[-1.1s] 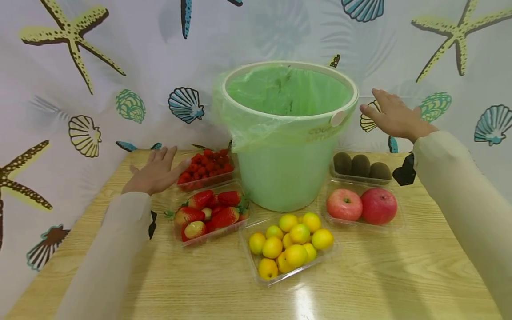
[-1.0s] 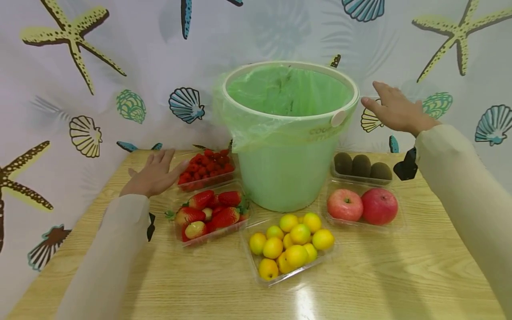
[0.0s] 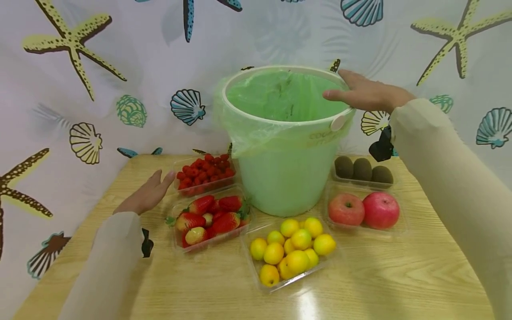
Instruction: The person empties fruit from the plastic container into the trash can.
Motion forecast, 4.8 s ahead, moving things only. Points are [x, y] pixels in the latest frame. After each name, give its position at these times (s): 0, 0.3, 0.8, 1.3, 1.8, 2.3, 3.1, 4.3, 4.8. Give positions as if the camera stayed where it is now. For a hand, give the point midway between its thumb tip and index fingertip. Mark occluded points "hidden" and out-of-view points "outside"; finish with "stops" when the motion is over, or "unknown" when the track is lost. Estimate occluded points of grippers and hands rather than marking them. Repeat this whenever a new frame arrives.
clear plastic raspberry container: [206, 175] [206, 175] [206, 175] [206, 176] [205, 178] [204, 179] [200, 182] [183, 158] [169, 139]
left hand: [165, 169] [168, 170] [170, 171] [172, 179] [170, 181] [172, 182] [170, 190] [152, 165] [138, 147]
right hand: [311, 87] [304, 90] [303, 93] [302, 98] [302, 99] [302, 99] [302, 99] [302, 95] [304, 92]

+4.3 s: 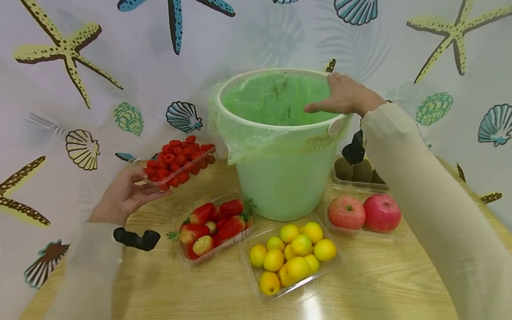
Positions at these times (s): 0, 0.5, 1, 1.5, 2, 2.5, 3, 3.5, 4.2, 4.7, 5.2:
clear plastic raspberry container: [178, 163] [163, 145] [146, 126] [155, 103] [189, 85] [231, 82] [239, 87] [242, 94] [247, 102] [248, 93] [249, 81]
left hand: [149, 170] [134, 152] [115, 133] [120, 110] [149, 90] [191, 86] [200, 80] [210, 79] [226, 89] [229, 77] [225, 70]

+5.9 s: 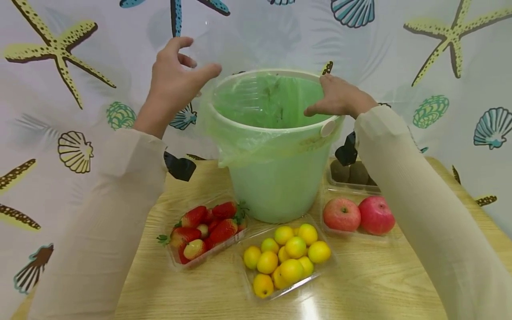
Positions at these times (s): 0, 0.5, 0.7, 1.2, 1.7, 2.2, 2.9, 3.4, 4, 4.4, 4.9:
clear plastic raspberry container: [234, 73] [225, 84] [222, 86] [201, 85] [170, 90] [146, 116] [158, 162] [175, 181] [183, 190] [189, 190] [190, 192]
left hand: [198, 64] [179, 75] [176, 79] [155, 83] [129, 95] [106, 121] [129, 160] [143, 178] [150, 188] stops

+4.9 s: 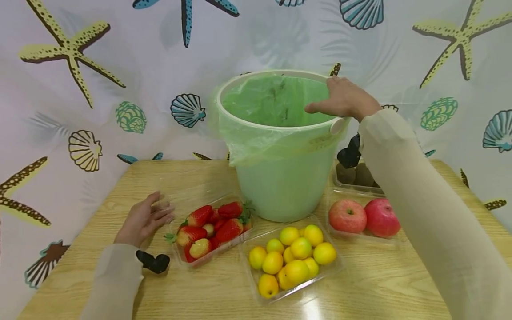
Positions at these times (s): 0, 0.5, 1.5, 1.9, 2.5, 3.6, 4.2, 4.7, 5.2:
left hand: [161, 187] [154, 194] [149, 215] [158, 222] [168, 228] [164, 224] [165, 225] [170, 221] [173, 227]

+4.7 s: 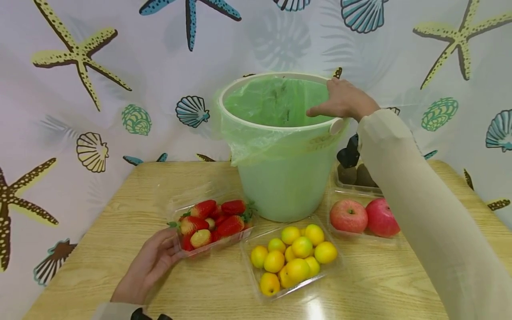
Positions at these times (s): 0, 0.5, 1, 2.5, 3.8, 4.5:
clear plastic strawberry container: [212, 227] [212, 229] [205, 223] [173, 182] [154, 132] [163, 106]
left hand: [174, 221] [177, 226] [169, 221] [136, 184] [118, 139] [124, 114]

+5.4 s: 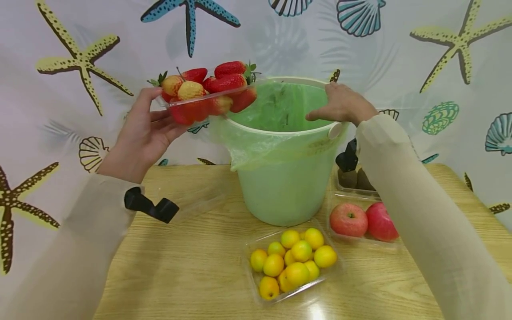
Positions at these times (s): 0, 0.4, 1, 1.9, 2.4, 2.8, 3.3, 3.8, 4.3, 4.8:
clear plastic strawberry container: [207, 93] [218, 94] [237, 91] [247, 91] [254, 93] [256, 93] [258, 92] [261, 92] [258, 87] [261, 84]
left hand: [163, 100] [175, 96] [195, 90] [206, 89] [213, 88] [213, 88] [219, 88] [225, 89] [224, 89] [231, 85]

